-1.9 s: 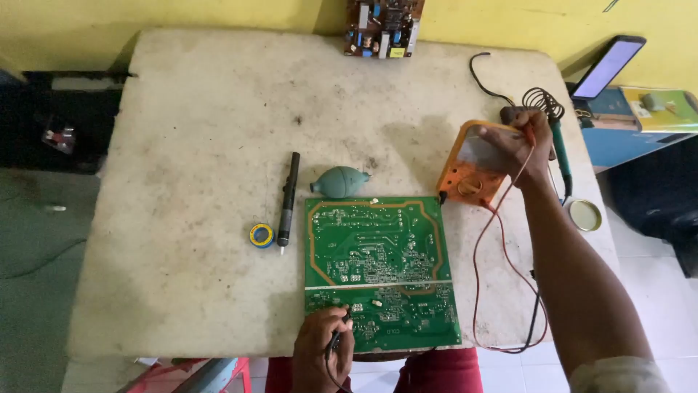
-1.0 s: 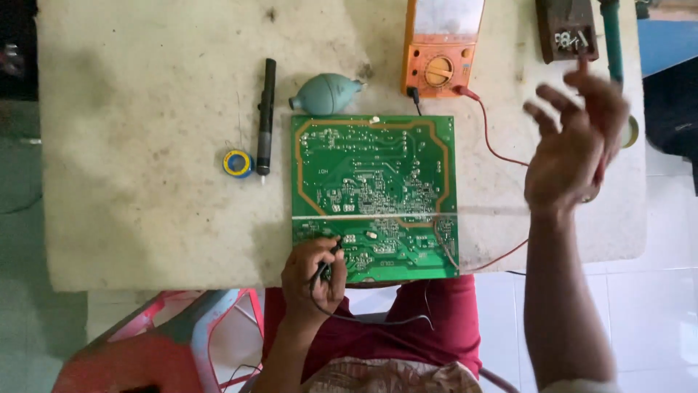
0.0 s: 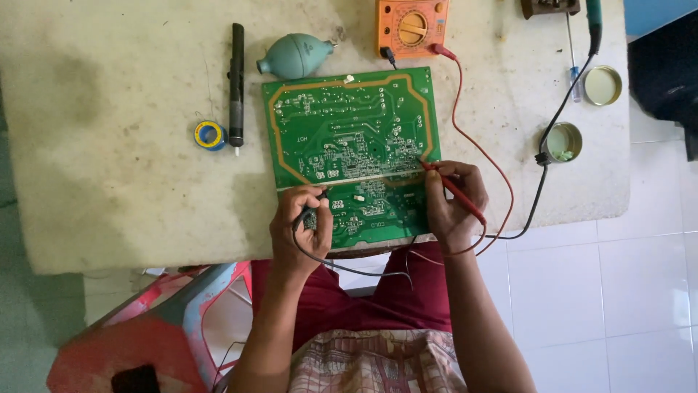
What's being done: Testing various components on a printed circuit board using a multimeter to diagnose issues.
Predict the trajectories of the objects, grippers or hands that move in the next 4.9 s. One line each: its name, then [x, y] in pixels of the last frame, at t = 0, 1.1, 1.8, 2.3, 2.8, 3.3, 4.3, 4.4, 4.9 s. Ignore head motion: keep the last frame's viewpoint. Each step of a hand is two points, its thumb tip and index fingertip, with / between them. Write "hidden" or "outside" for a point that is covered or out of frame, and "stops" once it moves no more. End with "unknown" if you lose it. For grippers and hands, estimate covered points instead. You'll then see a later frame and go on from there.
left hand: [321, 199]/[315, 207] [324, 207]/[316, 213] [317, 208]/[309, 214] [320, 208]/[313, 215] [320, 208]/[311, 217] [321, 210]/[312, 217] [310, 207]/[303, 214] stops
right hand: [431, 171]/[441, 171] [420, 169]/[430, 172] [419, 170]/[429, 171] [419, 169]/[428, 170] [422, 174]/[431, 172] [419, 172]/[428, 172] stops

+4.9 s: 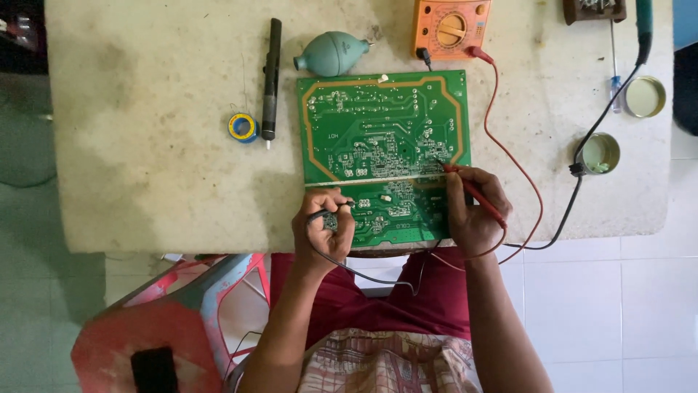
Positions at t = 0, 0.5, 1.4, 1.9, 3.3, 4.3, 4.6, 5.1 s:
red test probe: [476, 193] [477, 193] [476, 193] [476, 193] [471, 193] [467, 182] [464, 180] [460, 175]
black test probe: [326, 211] [331, 213] [336, 214] stops
left hand: [341, 207]/[333, 214] [347, 209]/[338, 216] [355, 210]/[346, 217] stops
right hand: [448, 172]/[459, 174] [450, 173]/[459, 175] [449, 173]/[459, 175] [448, 173]/[457, 173] [445, 177]/[454, 176] [440, 163]/[449, 161] [439, 159]/[447, 160] [433, 157]/[442, 153]

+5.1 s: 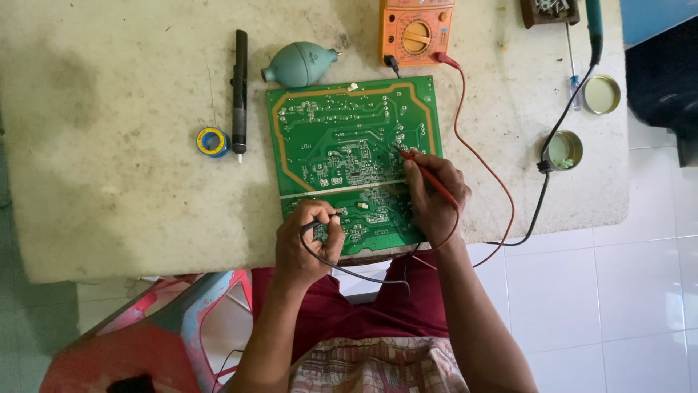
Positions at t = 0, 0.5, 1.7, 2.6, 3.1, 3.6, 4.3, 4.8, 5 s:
red test probe: [432, 179] [430, 177] [432, 182] [439, 179] [432, 173] [440, 177] [435, 174] [460, 179] [466, 184]
right hand: [405, 163]/[413, 158] [405, 163]/[412, 155] [408, 166]/[414, 159] [415, 161]/[419, 157] [409, 157]/[415, 150] [422, 160]/[425, 154] [416, 162]/[421, 154] [437, 160]/[446, 154] [443, 162]/[452, 161]

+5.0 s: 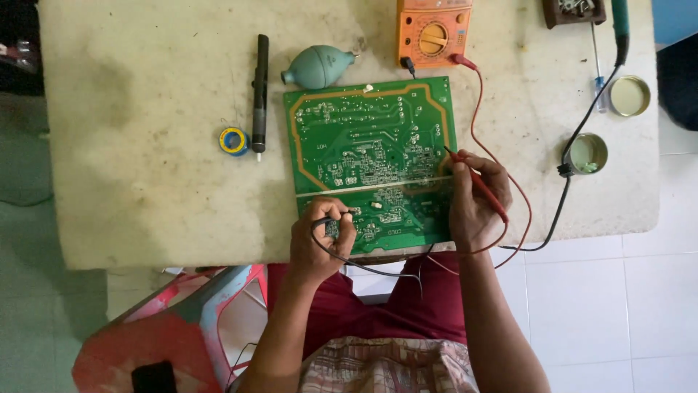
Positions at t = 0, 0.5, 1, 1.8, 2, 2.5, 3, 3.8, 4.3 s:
right hand: [458, 163]/[467, 162] [450, 171]/[458, 168] [446, 168]/[451, 165] stops

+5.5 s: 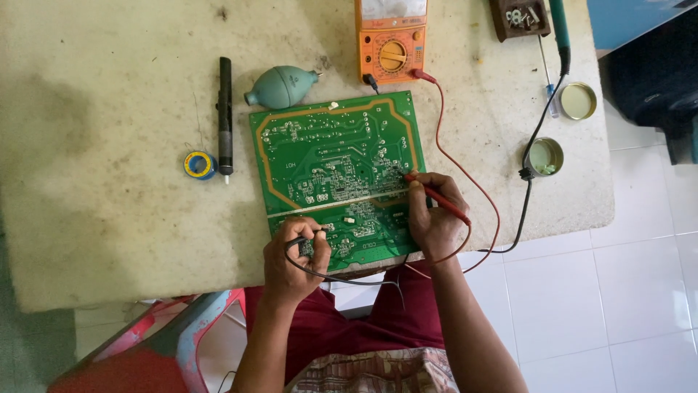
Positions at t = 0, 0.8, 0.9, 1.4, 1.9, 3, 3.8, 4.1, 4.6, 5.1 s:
red test probe: [440, 198] [439, 198] [439, 198] [438, 197] [440, 199] [441, 199] [460, 197] [471, 202] stops
right hand: [413, 182]/[415, 179] [412, 183]/[415, 180] [411, 182]/[415, 180] [412, 182]/[414, 180] [412, 183]/[416, 181] [411, 183]/[413, 182] [431, 179]/[436, 177] [446, 185]/[455, 182] stops

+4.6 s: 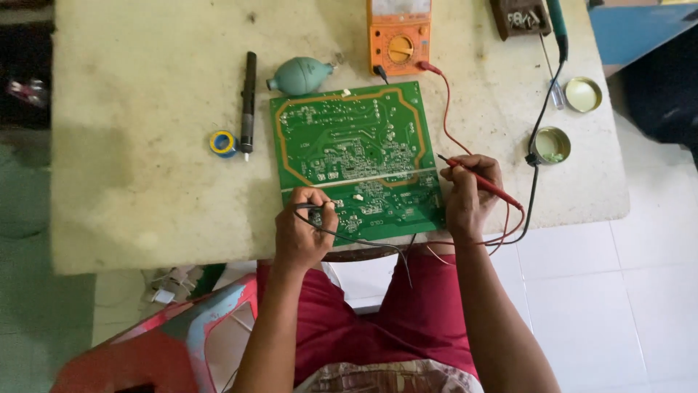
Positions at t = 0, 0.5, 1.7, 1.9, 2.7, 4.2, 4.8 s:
red test probe: [484, 183] [482, 183] [478, 187] [474, 189] [460, 177] stops
right hand: [459, 167]/[466, 164] [457, 168]/[465, 164] [451, 174]/[456, 171] [452, 177]/[452, 173] [436, 163]/[437, 160] stops

